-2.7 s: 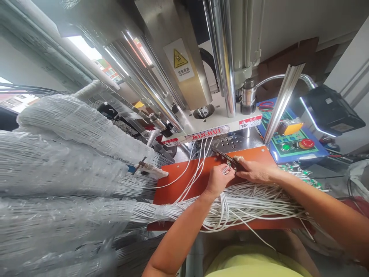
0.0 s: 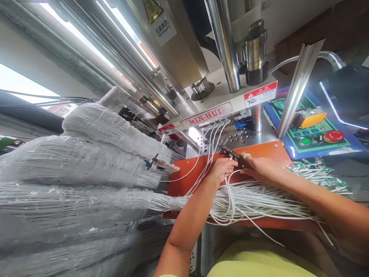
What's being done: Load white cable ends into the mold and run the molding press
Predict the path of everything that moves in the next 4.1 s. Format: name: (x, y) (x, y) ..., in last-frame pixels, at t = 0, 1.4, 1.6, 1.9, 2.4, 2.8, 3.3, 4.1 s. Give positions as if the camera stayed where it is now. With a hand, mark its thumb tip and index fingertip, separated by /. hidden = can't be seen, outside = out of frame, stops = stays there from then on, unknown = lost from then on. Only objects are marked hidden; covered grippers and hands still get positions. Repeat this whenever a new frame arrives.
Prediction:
left hand: (242, 162)/(234, 165) (230, 162)/(231, 161) (229, 162)/(231, 161) (229, 162)/(231, 162) (229, 159)/(230, 158) (223, 156)/(225, 159) (225, 156)/(226, 160) (229, 158)/(227, 157)

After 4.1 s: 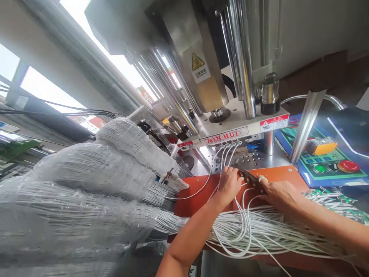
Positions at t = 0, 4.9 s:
dark metal fixture bar: (251, 179) (257, 187)
bunch of white cables with molded ends: (223, 160) (215, 185)
left hand: (242, 178)/(241, 177) (211, 183)/(205, 177)

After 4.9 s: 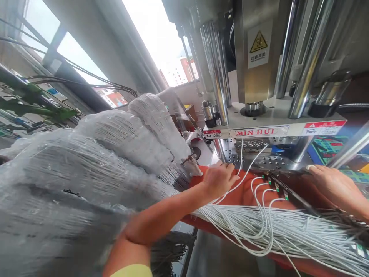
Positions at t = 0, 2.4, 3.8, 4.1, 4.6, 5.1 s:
bunch of white cables with green ends: (264, 212) (264, 212) (245, 174) stops
dark metal fixture bar: (287, 192) (287, 192) (256, 143) (254, 144) hidden hidden
bunch of white cables with molded ends: (238, 178) (213, 188) hidden hidden hidden hidden
dark metal fixture bar: (254, 145) (293, 174) hidden hidden hidden hidden
left hand: (235, 175)/(228, 168) (230, 164)/(229, 163) (244, 144)/(241, 141) (243, 144)/(240, 139) (239, 138)/(239, 135) (236, 142)/(238, 141)

